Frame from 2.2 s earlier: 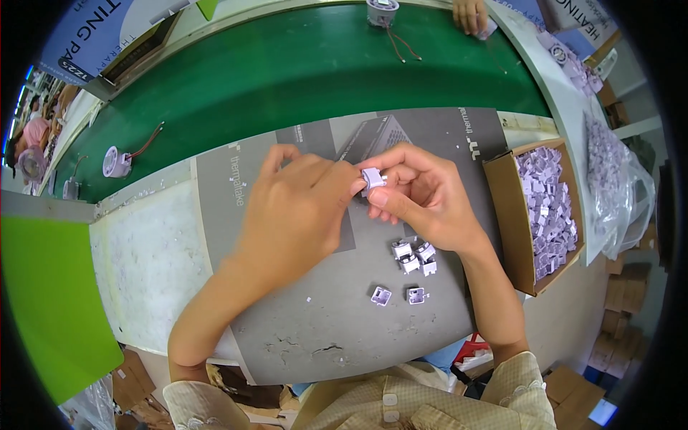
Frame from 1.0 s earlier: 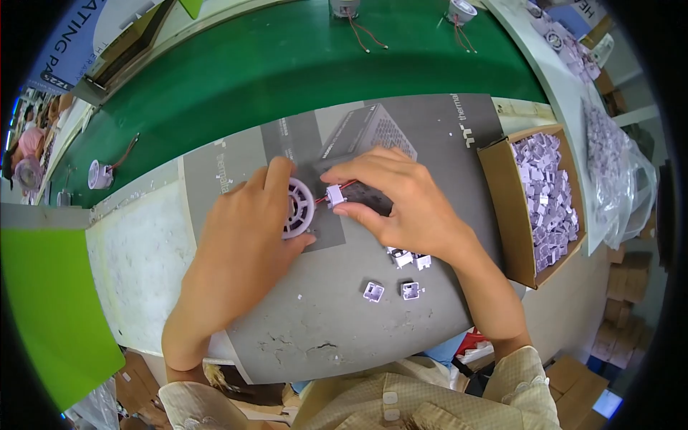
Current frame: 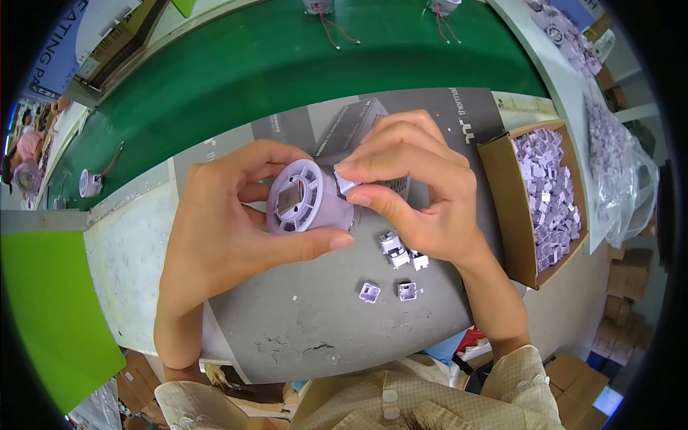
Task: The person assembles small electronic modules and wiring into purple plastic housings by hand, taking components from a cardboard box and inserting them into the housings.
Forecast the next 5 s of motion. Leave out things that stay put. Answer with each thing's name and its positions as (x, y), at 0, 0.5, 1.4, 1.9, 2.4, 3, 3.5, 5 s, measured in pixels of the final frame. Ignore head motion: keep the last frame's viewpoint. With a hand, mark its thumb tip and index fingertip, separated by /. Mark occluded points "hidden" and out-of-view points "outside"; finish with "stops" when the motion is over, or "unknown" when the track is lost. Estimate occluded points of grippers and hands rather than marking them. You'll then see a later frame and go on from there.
round purple housing with wires: (307, 199) (309, 211) (304, 222) (131, 124) hidden hidden (94, 162) (94, 162)
round purple housing with wires: (317, 5) (317, 5) (317, 5) (317, 5) (317, 5) (226, 26) hidden (207, 210)
small square purple connector: (346, 181) (359, 188) (363, 205) (145, 112) hidden hidden (107, 147) (107, 147)
small square purple connector: hidden hidden hidden (390, 247) (383, 241) (395, 132) (355, 175) (356, 159)
left hand: (339, 243)/(308, 164) (356, 264)/(318, 158) (340, 261)/(323, 164) (147, 130)/(128, 115) (211, 45)/(221, 13) (217, 67)/(191, 36) (253, 216)/(254, 181) (318, 189)/(321, 178)
right hand: (352, 199)/(349, 176) (362, 213)/(363, 188) (364, 227)/(361, 214) (391, 269)/(374, 226) (384, 252)/(375, 240) (402, 155)/(396, 102) (356, 195)/(346, 155) (358, 177)/(347, 140)

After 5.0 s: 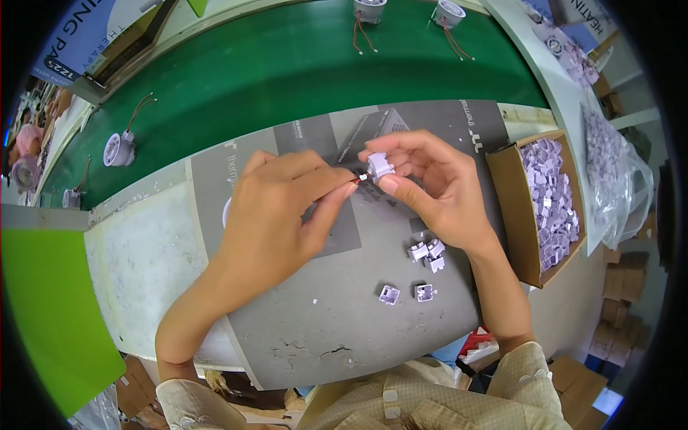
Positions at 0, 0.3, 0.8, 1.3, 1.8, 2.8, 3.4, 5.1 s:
round purple housing with wires: (228, 213) (228, 213) (228, 213) (228, 213) (228, 213) (327, 195) (337, 197) (147, 116)
small square purple connector: (380, 166) (372, 177) (369, 186) (355, 196) (363, 192) (366, 197) (373, 188) hidden
left hand: (343, 193)/(346, 183) (342, 192)/(346, 186) (349, 201)/(347, 205) (330, 214)/(324, 196) (309, 217)/(309, 212) (339, 246)/(317, 166) (353, 248)/(320, 167) (184, 71)/(180, 34)
right hand: (381, 183)/(372, 147) (375, 192)/(364, 161) (374, 201)/(363, 171) (365, 209)/(353, 178) (369, 207)/(357, 181) (368, 209)/(365, 184) (377, 204)/(373, 181) (407, 237)/(394, 224)

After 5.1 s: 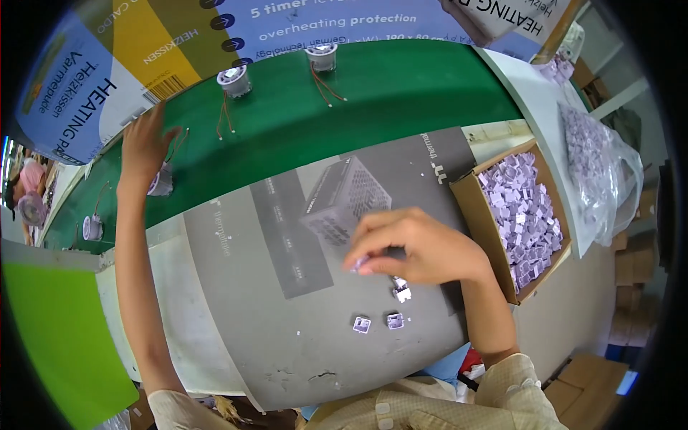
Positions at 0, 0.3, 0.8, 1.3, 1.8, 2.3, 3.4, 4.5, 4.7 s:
round purple housing with wires: (233, 81) (229, 89) (192, 204) (212, 250) (236, 293) (236, 293) (236, 293) (236, 293) (275, 274)
small square purple connector: (360, 262) (361, 208) (365, 213) (350, 215) (343, 205) (328, 233) (320, 247) (322, 250) (318, 258)
left hand: (171, 131)/(163, 97) (206, 93)/(238, 72) (196, 220)/(181, 181) (255, 264)/(258, 259) (308, 240)/(318, 252) (312, 253)/(313, 269) (313, 254)/(301, 227) (292, 295)/(288, 255) (273, 305)/(275, 247)
right hand: (370, 273)/(354, 264) (369, 232)/(352, 190) (376, 222)/(340, 199) (366, 207)/(338, 192) (352, 216)/(334, 183) (338, 242)/(320, 217) (330, 257)/(313, 237) (337, 259)/(325, 244) (331, 265)/(317, 250)

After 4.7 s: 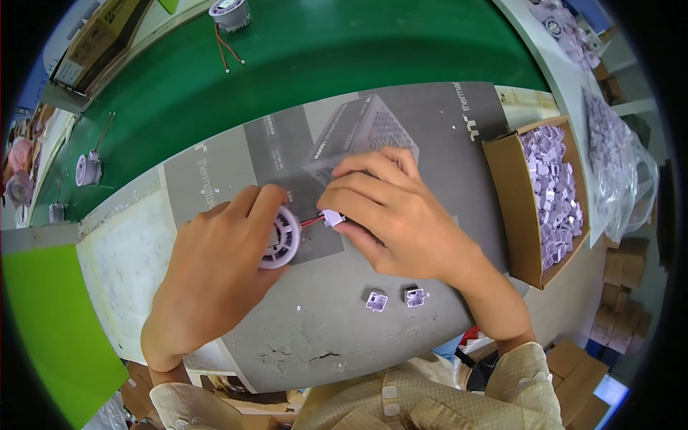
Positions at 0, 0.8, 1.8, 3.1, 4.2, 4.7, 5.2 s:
round purple housing with wires: (278, 236) (302, 235) (307, 248) (327, 253) (71, 183) stops
round purple housing with wires: (229, 13) (229, 13) (229, 13) (229, 13) (160, 60) (141, 81) (172, 134)
small square purple connector: (332, 216) (352, 214) (364, 227) (399, 217) hidden hidden (75, 176)
small square purple connector: hidden hidden hidden hidden (409, 228) (379, 184) (383, 230)
left hand: (274, 273)/(279, 202) (313, 283)/(315, 195) (339, 296)/(334, 197) (325, 249)/(327, 176) (138, 72)/(163, 36) (152, 98)/(124, 84) (271, 246)/(274, 214)
right hand: (348, 226)/(333, 207) (353, 231)/(350, 201) (357, 244)/(357, 233) (384, 234)/(401, 228) (413, 248)/(404, 222) (381, 201)/(361, 155) (386, 247)/(391, 160)

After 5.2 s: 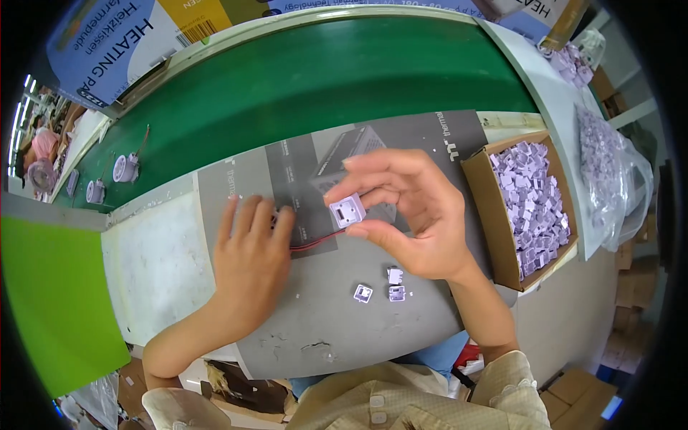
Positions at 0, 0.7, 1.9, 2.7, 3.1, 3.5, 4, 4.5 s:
round purple housing with wires: (209, 146) (273, 237) stops
small square purple connector: (347, 211) (384, 152) (366, 162) (368, 174) (362, 177) (363, 177) (367, 169) (371, 174)
left hand: (278, 242)/(282, 215) (341, 183)/(348, 188) (350, 175)/(352, 183) (358, 187)/(353, 188) (352, 190)/(346, 190) (352, 189)/(347, 189) (359, 180)/(353, 178) (363, 185)/(355, 191)
right hand: (353, 227)/(348, 162) (380, 157)/(383, 139) (369, 170)/(362, 148) (366, 180)/(363, 164) (360, 187)/(356, 166) (362, 183)/(356, 168) (367, 175)/(361, 153) (362, 191)/(360, 163)

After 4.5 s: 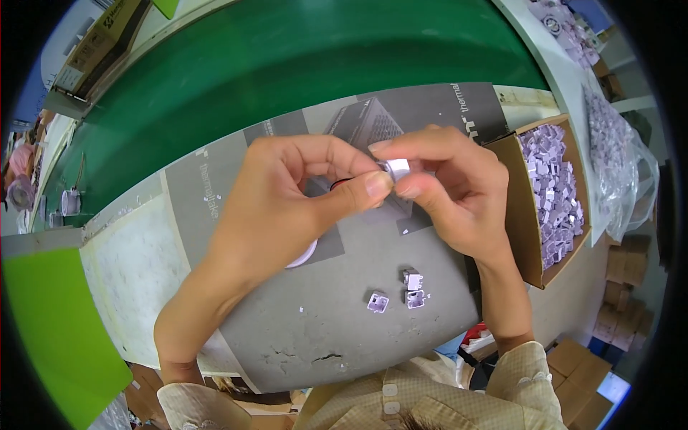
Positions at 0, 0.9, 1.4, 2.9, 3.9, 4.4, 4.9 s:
round purple housing with wires: (302, 254) (302, 254) (302, 254) (302, 254) (327, 229) (339, 218) (330, 216)
small square purple connector: (396, 169) (403, 163) (394, 165) (387, 161) (386, 168) (371, 198) (368, 200)
left hand: (385, 184)/(372, 189) (385, 179)/(375, 184) (385, 178)/(379, 177) (369, 166)/(366, 167) (344, 223)/(336, 188) (334, 249)/(335, 181) (330, 263)/(327, 192)
right hand: (383, 190)/(381, 154) (400, 174)/(398, 141) (389, 179)/(389, 149) (385, 179)/(382, 136) (393, 187)/(375, 150) (384, 214)/(348, 165) (376, 217)/(353, 155)

